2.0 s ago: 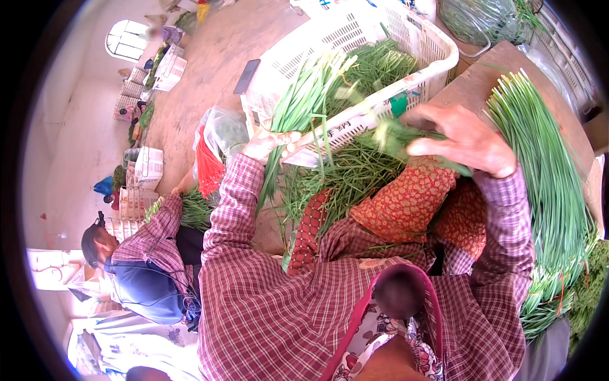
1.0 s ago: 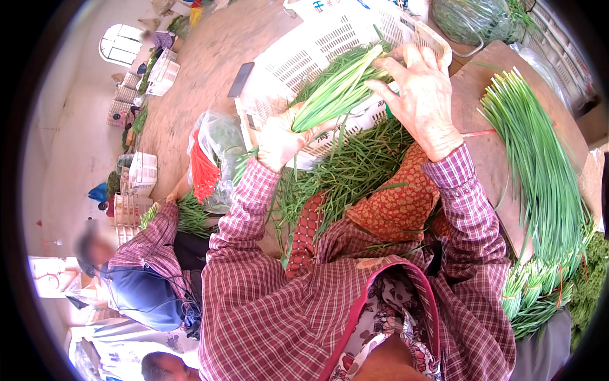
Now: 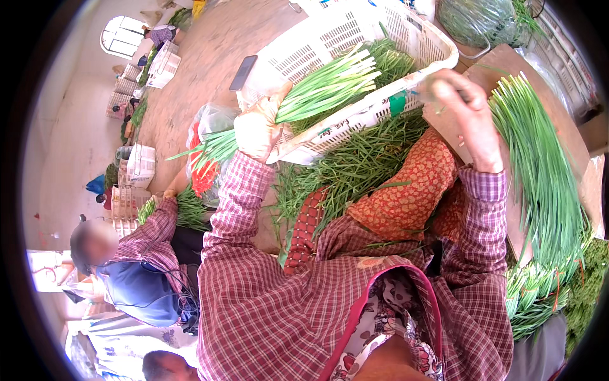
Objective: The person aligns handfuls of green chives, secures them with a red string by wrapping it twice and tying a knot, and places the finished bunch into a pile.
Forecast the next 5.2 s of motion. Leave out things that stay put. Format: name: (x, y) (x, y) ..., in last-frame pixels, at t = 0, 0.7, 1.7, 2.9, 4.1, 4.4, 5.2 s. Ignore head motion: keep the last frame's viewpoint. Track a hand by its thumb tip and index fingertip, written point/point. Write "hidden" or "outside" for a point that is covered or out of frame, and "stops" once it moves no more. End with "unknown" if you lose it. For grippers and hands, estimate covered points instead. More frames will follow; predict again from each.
handful of green chives: (306, 99) (309, 103) (303, 102) (417, 133) (437, 163) (408, 165) (387, 178)
left hand: (279, 111)/(288, 87) (270, 113)/(293, 84) (260, 113)/(285, 79) (366, 91)/(359, 86) (325, 66)/(330, 67) (370, 105)/(401, 74) (384, 107)/(399, 93)
right hand: (430, 84)/(422, 79) (430, 100)/(439, 98) (382, 117)/(385, 113) (408, 120)/(394, 117) (432, 162)/(409, 143) (404, 151)/(381, 147) (395, 129)/(403, 116)

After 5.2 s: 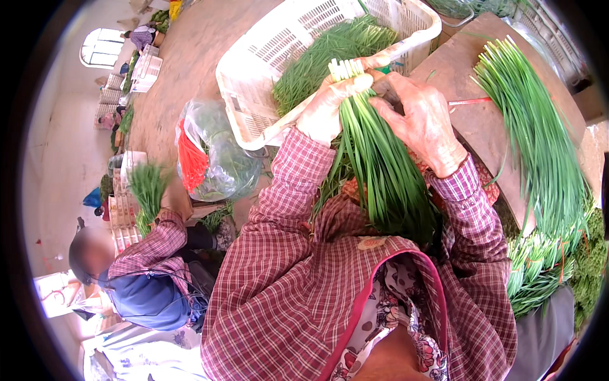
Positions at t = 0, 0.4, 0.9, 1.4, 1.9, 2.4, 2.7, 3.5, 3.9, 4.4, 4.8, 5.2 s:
handful of green chives: (376, 152) (346, 125) (292, 59) (380, 68) outside (568, 105) (558, 112) hidden hidden hidden hidden hidden
large bunch of green chives: (529, 120) (529, 120) (529, 120) (529, 120) (529, 120) (529, 120) (529, 120) (555, 151) (553, 151) (554, 160) (561, 167) (559, 164)
red string: (471, 101) (471, 101) (471, 101) (471, 101) (471, 101) (471, 101) (471, 101) (471, 101) (471, 101) (473, 109) (521, 113) (535, 111)
left hand: (364, 78)/(380, 63) (273, 45)/(289, 31) outside (484, 132)/(483, 114) unknown
right hand: (379, 100)/(387, 85) (412, 59)/(413, 50) (326, 35)/outside (362, 100)/(395, 30) outside (563, 114)/(578, 102) (547, 113)/(562, 93) (535, 129)/(554, 110) (545, 134)/(560, 116) (470, 112)/(472, 101) (517, 120)/(521, 116) (531, 108)/(534, 106)

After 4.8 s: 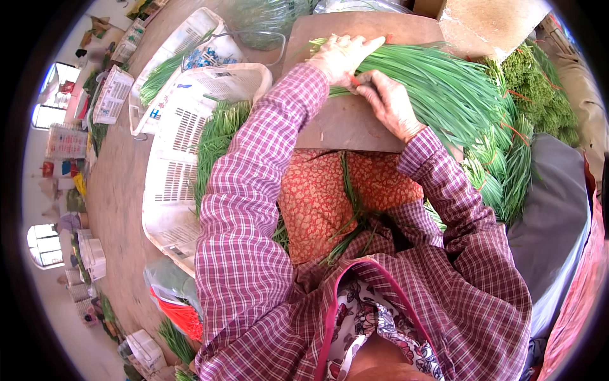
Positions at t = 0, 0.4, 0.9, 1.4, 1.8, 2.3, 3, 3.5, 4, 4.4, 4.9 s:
large bunch of green chives: (419, 81) (418, 80) (429, 68) (441, 64) (416, 64) (434, 72) (406, 94) (405, 95) (400, 98) (377, 106) (374, 96)
red string: (355, 82) (362, 67) (366, 77) (363, 82) (367, 84) (369, 83) (370, 99) (369, 102) (371, 114) (368, 118) (348, 93)
left hand: (356, 86)/(380, 39) (357, 96)/(364, 40) (362, 43)/(359, 28) (386, 43)/(371, 37) (379, 42)/(376, 37) (368, 47)/(367, 46) (366, 74)/(366, 72) (366, 85)/(365, 80) (370, 110)/(366, 89) (369, 143)/(352, 74) (354, 116)/(340, 77)
right hand: (358, 89)/(359, 83) (358, 68)/(361, 64) (370, 58)/(374, 57) (370, 64)/(375, 56) (377, 64)/(378, 61) (372, 61)/(374, 58) (368, 84)/(379, 67) (366, 85)/(372, 73) (364, 83)/(380, 82) (361, 87)/(364, 82) (341, 60)/(345, 62)

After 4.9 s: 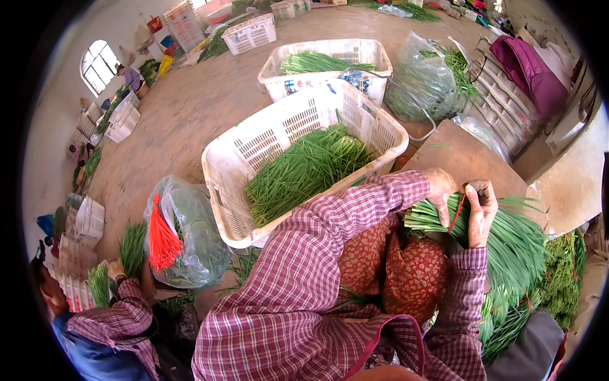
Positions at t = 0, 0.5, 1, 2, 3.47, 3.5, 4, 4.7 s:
large bunch of green chives: (490, 231) (474, 220) (475, 220) (433, 218) (503, 176) (505, 177) (483, 225) (481, 225)
red string: (458, 211) (468, 190) (472, 187) (444, 204) (464, 181) (469, 179) (465, 213) (464, 222)
left hand: (442, 226)/(450, 193) (465, 195)/(462, 190) (460, 199)/(460, 191) (417, 186)/(446, 195) (471, 212)/(477, 156) (471, 211)/(482, 155) (439, 226)/(465, 170) (436, 226)/(463, 193)
right hand: (468, 187)/(469, 190) (478, 180)/(478, 180) (470, 188)/(472, 187) (482, 208)/(472, 203) (486, 204)/(483, 198) (485, 204)/(484, 198) (457, 239)/(452, 234) (477, 230)/(484, 229)

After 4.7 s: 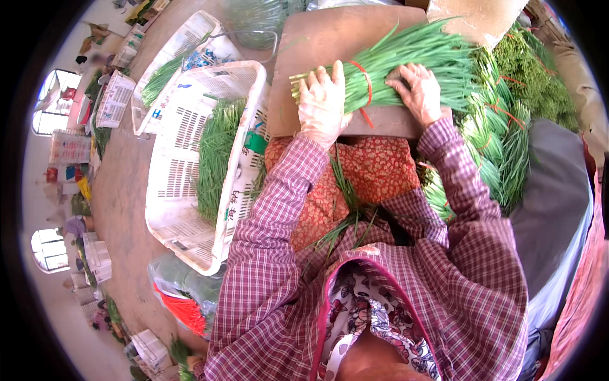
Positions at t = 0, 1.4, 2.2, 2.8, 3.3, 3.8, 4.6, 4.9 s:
left hand: (346, 111)/(338, 61) (345, 112)/(339, 60) (356, 113)/(359, 66) (326, 82)/(321, 59) (334, 75)/(334, 68) (248, 76)/(258, 65) (217, 143)/(217, 138) (228, 196)/(229, 184)
right hand: (390, 82)/(398, 75) (380, 61)/(387, 50) (376, 54)/(382, 47) (378, 63)/(378, 56) (368, 54)/(370, 48) (369, 52)/(371, 49) (366, 51)/(373, 44) (366, 50)/(371, 43)

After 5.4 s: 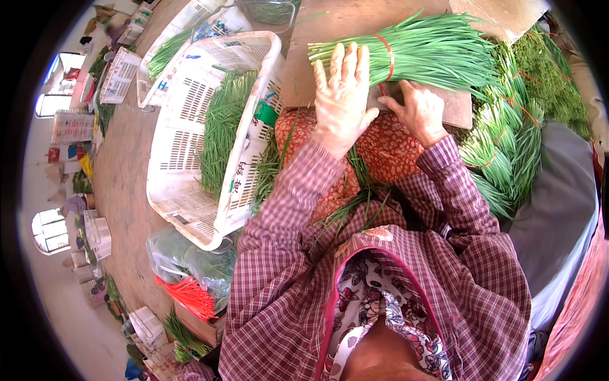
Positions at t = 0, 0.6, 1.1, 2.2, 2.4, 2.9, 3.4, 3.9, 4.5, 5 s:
large bunch of green chives: (411, 55) (402, 34) (397, 29) (403, 52) (404, 52) (418, 51) (423, 57) (415, 59) (428, 96) (519, 144)
red string: (391, 61) (371, 36) (366, 19) (374, 51) (374, 52) (370, 50) (372, 65) (357, 56) (381, 84) (525, 116)
left hand: (375, 109)/(366, 49) (340, 52)/(356, 11) (338, 46)/outside (336, 57)/(335, 6) (350, 51)/outside (359, 90)/(350, 39) (375, 93)/(360, 48) (368, 69)/(361, 49) (373, 81)/(399, 45) (501, 101)/(544, 116)
right hand: (384, 98)/(403, 96) (392, 69)/(393, 57) (367, 41)/(368, 37) (380, 11)/(377, 10) (381, 13)/(378, 13) (358, 17)/(362, 17) (360, 21)/(356, 19) (369, 65)/(371, 63) (406, 92)/(426, 37) (517, 139)/(542, 119)

